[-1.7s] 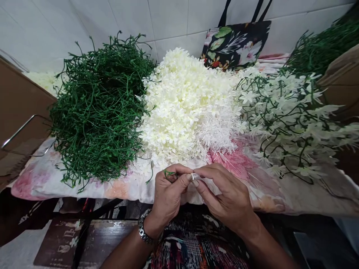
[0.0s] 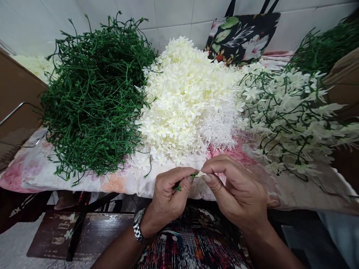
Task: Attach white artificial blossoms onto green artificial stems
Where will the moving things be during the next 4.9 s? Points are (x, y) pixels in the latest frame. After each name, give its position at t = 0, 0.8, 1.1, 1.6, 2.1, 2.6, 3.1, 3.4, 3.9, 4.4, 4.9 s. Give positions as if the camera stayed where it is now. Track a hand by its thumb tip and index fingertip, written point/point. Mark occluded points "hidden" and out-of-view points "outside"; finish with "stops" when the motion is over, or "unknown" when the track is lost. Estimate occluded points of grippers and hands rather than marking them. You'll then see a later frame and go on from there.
green artificial stem: (184, 183) (184, 174) (186, 175) (184, 173) (173, 169) (175, 172) (172, 171) (173, 172) (175, 171) (183, 169) (169, 176)
white artificial blossom: (200, 175) (194, 171) (192, 171) (189, 170) (185, 171) (190, 170) (188, 171) (189, 173) (186, 172) (197, 173) (179, 190)
left hand: (190, 177)/(202, 174) (189, 171)/(196, 181) (186, 173)/(189, 188) (186, 170)/(189, 185) (184, 173)/(187, 176) (186, 170)/(193, 175) (185, 168)/(186, 180) (185, 170)/(186, 181) (184, 168)/(185, 181) (182, 168)/(191, 171) (175, 163)/(182, 162)
right hand: (206, 174)/(205, 178) (200, 171)/(197, 174) (197, 170)/(195, 175) (193, 169)/(190, 174) (204, 174)/(199, 165) (198, 172)/(192, 169) (196, 174)/(191, 172) (196, 174)/(191, 175) (191, 171)/(188, 175) (204, 174)/(196, 176) (223, 153)/(225, 158)

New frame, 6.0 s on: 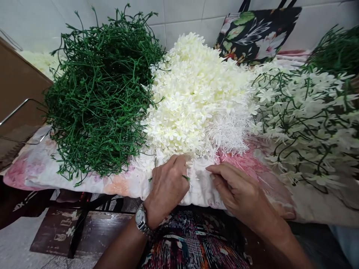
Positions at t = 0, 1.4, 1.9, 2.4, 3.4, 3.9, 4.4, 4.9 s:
green artificial stem: (186, 178) (180, 196) (176, 193) (179, 192) (198, 183) (199, 186) stops
white artificial blossom: hidden (191, 210) (188, 208) (189, 211) (197, 211) (199, 214) (204, 213) (203, 210)
white artificial blossom: hidden (196, 181) (194, 181) (201, 179) (206, 185) (204, 187) (203, 189) (200, 188)
left hand: (179, 167)/(185, 170) (189, 181)/(193, 180) (190, 179)/(190, 181) (190, 180)/(194, 180) (194, 182)/(197, 189) (194, 184)/(202, 192) (192, 186)/(201, 193) (188, 184)/(198, 194)
right hand: (216, 176)/(208, 173) (208, 182)/(201, 188) (203, 185)/(198, 179) (206, 179)/(202, 181) (212, 183)/(207, 188) (214, 185)/(203, 188) (207, 187)/(203, 193) (206, 185)/(200, 190)

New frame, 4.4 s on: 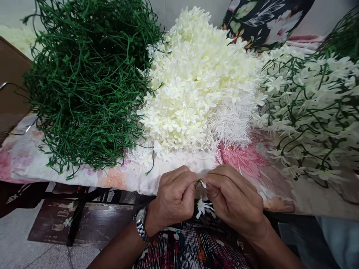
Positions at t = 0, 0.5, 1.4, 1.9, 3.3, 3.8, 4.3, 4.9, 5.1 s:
green artificial stem: (199, 181) (196, 180) (197, 181) (199, 179) (199, 178) (192, 180) (195, 182) (193, 179) (206, 171)
white artificial blossom: (203, 208) (203, 205) (195, 216) (201, 215) (208, 205) (188, 218) (189, 220) (191, 220) (241, 208)
white artificial blossom: (204, 184) (200, 182) (204, 181) (205, 179) (202, 177) (202, 182) (200, 182) (198, 181) (231, 172)
left hand: (191, 181)/(200, 187) (187, 179)/(197, 189) (193, 179)/(199, 187) (193, 179)/(201, 186) (192, 177)/(199, 185) (194, 178)/(195, 188) (195, 179)/(197, 189) (193, 178)/(197, 188) (191, 180)/(199, 163)
right hand: (208, 181)/(203, 188) (206, 179)/(200, 185) (211, 182)/(205, 179) (214, 180)/(208, 184) (206, 178)/(203, 185) (221, 189)/(214, 186) (210, 182)/(203, 188) (205, 180)/(200, 186) (241, 173)/(234, 177)

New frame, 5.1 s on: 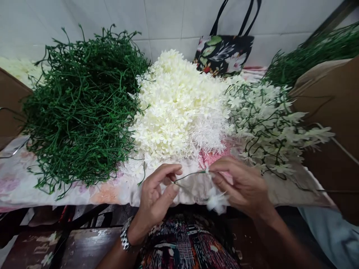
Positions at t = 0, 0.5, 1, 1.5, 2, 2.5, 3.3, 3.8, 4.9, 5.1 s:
white artificial blossom: hidden hidden hidden (181, 170) (177, 175) (179, 176) (184, 180) (181, 182) stops
left hand: (177, 183)/(183, 167) (162, 177)/(171, 173) (148, 173)/(157, 169) (172, 172)/(181, 173) (170, 176)/(176, 182) (178, 177)/(177, 183) (184, 180)/(182, 184) (182, 179)/(179, 179) (181, 182)/(181, 183) (181, 183)/(181, 186)
right hand: (216, 173)/(210, 176) (310, 130)/(309, 103) (188, 143)/(188, 149) (190, 171)/(186, 176) (205, 160)/(206, 168) (194, 182)/(194, 185) (191, 178)/(189, 181) (188, 180)/(187, 184) (186, 184)/(184, 188) (185, 184)/(182, 188)

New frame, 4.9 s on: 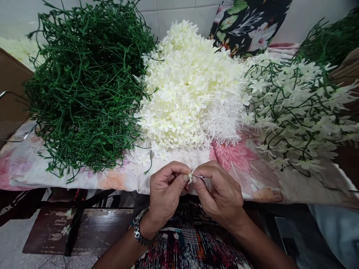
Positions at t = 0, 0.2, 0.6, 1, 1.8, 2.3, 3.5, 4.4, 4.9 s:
white artificial blossom: (191, 177) (191, 176) (190, 176) (196, 170) (194, 171) (195, 177) (216, 179) (204, 175) (197, 173)
green artificial stem: hidden hidden hidden hidden (143, 167) (182, 200) (204, 162) (194, 175) (192, 175)
left hand: (190, 174)/(189, 175) (190, 175)/(190, 177) (188, 172)/(187, 176) (168, 181)/(178, 179) (129, 161)/(141, 161) (174, 179)/(186, 174) (170, 157)/(175, 152) (189, 174)/(195, 180) (187, 174)/(195, 182)
right hand: (196, 176)/(194, 180) (194, 176)/(191, 180) (187, 183)/(187, 167) (197, 173)/(195, 176) (196, 176)/(196, 177) (194, 179)/(195, 180) (214, 179)/(213, 184) (206, 174)/(205, 180) (204, 172)/(197, 180)

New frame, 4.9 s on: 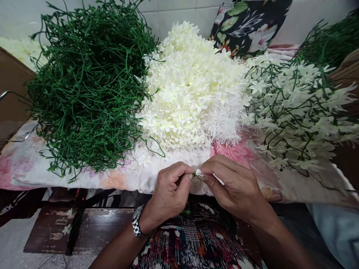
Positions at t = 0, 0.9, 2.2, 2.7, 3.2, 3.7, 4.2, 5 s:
white artificial blossom: (198, 173) (196, 173) (200, 175) (197, 174) (198, 177) (195, 174) (174, 166) (171, 160)
green artificial stem: (193, 175) (192, 175) (196, 177) (192, 176) (195, 178) (191, 174) (191, 181) (184, 157)
left hand: (189, 173)/(196, 181) (189, 175)/(193, 186) (192, 178)/(190, 193) (189, 175)/(194, 185) (189, 178)/(200, 181) (188, 175)/(196, 183) (179, 163)/(174, 166) (184, 160)/(186, 161)
right hand: (205, 172)/(198, 179) (198, 172)/(200, 179) (202, 175)/(204, 182) (200, 176)/(198, 171) (204, 178)/(203, 179) (198, 171)/(197, 178) (200, 182)/(192, 170) (212, 141)/(216, 147)

